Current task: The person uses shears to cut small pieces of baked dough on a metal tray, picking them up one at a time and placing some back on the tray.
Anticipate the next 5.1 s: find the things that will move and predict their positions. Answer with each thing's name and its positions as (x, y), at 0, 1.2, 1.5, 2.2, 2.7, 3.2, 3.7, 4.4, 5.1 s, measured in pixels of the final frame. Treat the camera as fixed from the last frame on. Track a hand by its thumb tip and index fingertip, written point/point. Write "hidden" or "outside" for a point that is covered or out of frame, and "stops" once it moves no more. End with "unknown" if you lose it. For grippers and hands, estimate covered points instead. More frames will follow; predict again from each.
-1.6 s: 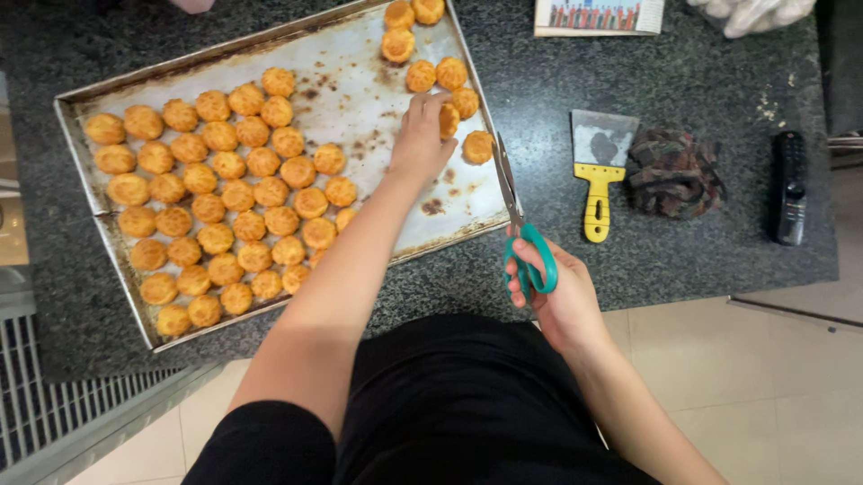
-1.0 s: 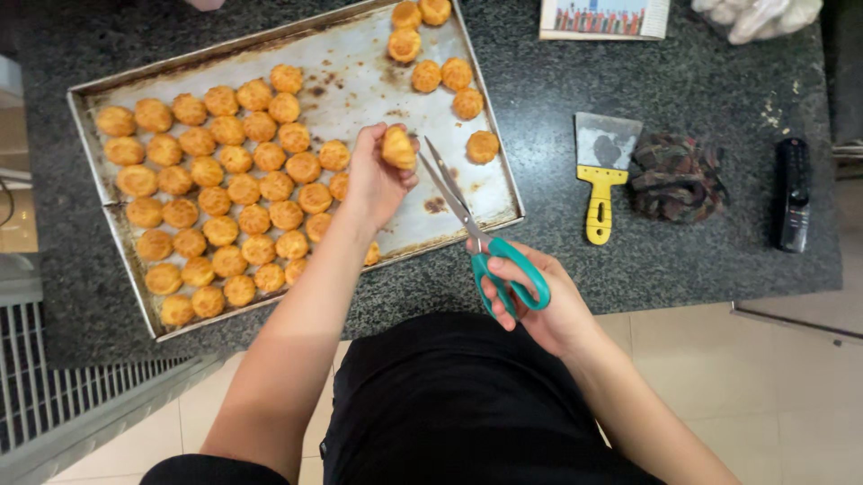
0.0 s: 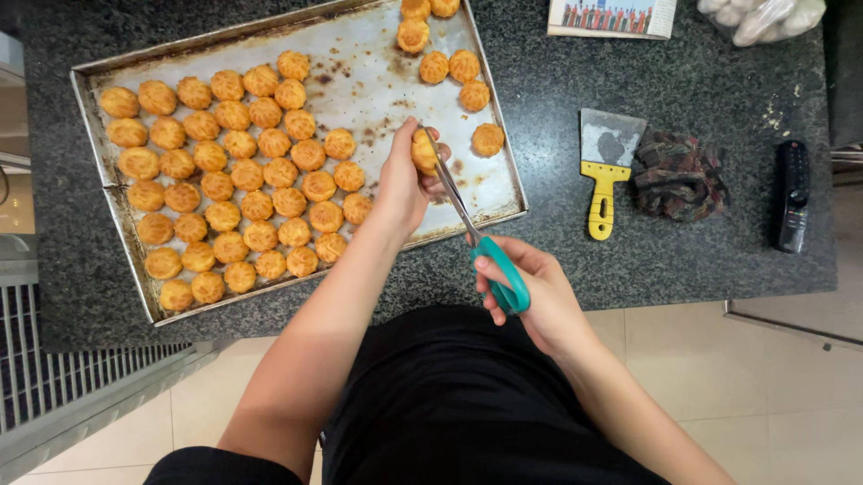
teal-handled shears: (475, 237) (492, 226) (502, 220) (548, 217) (486, 234) (487, 230) (490, 232) (502, 217) (507, 208)
golden pastry puff: (425, 151) (341, 110) stops
golden pastry puff: (487, 139) (487, 139) (487, 139) (493, 135) (423, 139) (444, 151) (440, 145) (335, 82) (328, 83)
left hand: (410, 122)/(433, 138) (346, 122)/(330, 93) (341, 125)/(319, 94) (501, 145)/(490, 124) (408, 112)/(434, 117) (427, 127)/(450, 131) (448, 173)/(445, 118) (351, 103)/(324, 69) (406, 89)/(412, 67)
right hand: (481, 261)/(469, 246) (500, 246)/(485, 236) (510, 241)/(496, 232) (551, 239)/(536, 227) (493, 258)/(478, 247) (495, 253)/(480, 242) (495, 257)/(484, 239) (511, 242)/(495, 229) (513, 229)/(498, 221)

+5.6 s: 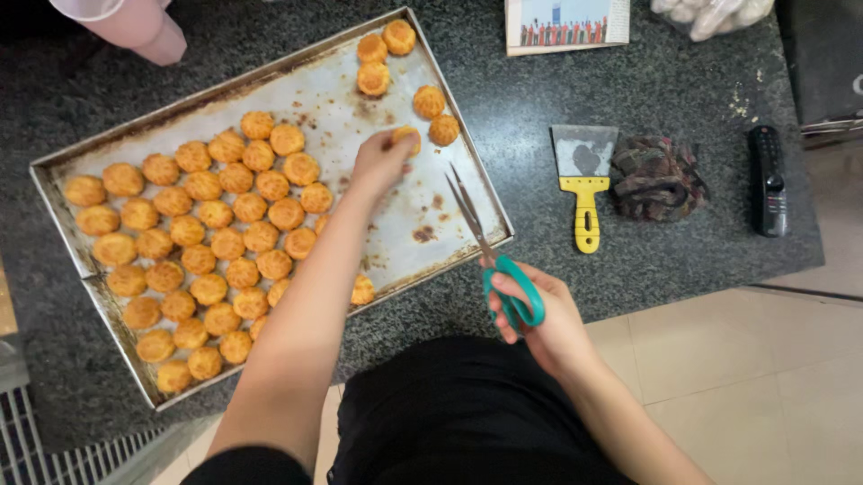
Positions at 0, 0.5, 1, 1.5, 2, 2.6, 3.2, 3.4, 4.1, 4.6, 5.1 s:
teal-handled shears: (488, 255) (458, 275) (463, 273) (472, 270) (481, 263) (495, 253) (509, 251) (485, 260) (472, 267) (475, 268) (485, 258)
golden pastry puff: (405, 140) (388, 183) (409, 194) (401, 200) (392, 262) (389, 275) stops
golden pastry puff: (444, 129) (444, 129) (444, 129) (444, 129) (444, 129) (444, 129) (443, 148) (420, 174) (421, 192) (422, 186) (389, 212)
left hand: (414, 141)/(408, 137) (369, 160)/(394, 162) (390, 174)/(413, 169) (417, 211)/(406, 177) (399, 282)/(390, 245) (436, 186)/(421, 165) (441, 133)/(445, 136) (406, 165)/(422, 154) (412, 181)/(427, 168) (429, 207)/(416, 160) (397, 227)/(384, 194)
right hand: (496, 276)/(483, 266) (469, 297)/(455, 287) (470, 298)/(457, 281) (484, 296)/(469, 283) (493, 286)/(475, 272) (505, 276)/(489, 263) (516, 270)/(501, 261) (494, 282)/(480, 273) (481, 290)/(467, 279) (478, 295)/(471, 273) (497, 285)/(480, 270)

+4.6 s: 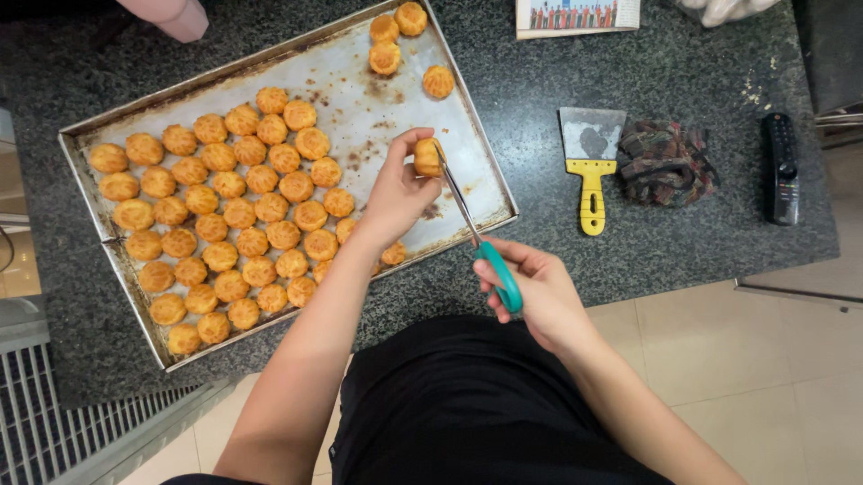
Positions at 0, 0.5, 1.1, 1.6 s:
teal-handled shears: (479, 241) (489, 231) (491, 232) (514, 214)
golden pastry puff: (427, 156) (395, 184) (391, 217) (401, 212)
left hand: (436, 183)/(424, 135) (405, 203)/(393, 171) (405, 215)/(389, 172) (451, 102)/(450, 58)
right hand: (480, 267)/(475, 247) (499, 256)/(484, 243) (498, 252)/(484, 242) (518, 233)/(506, 226)

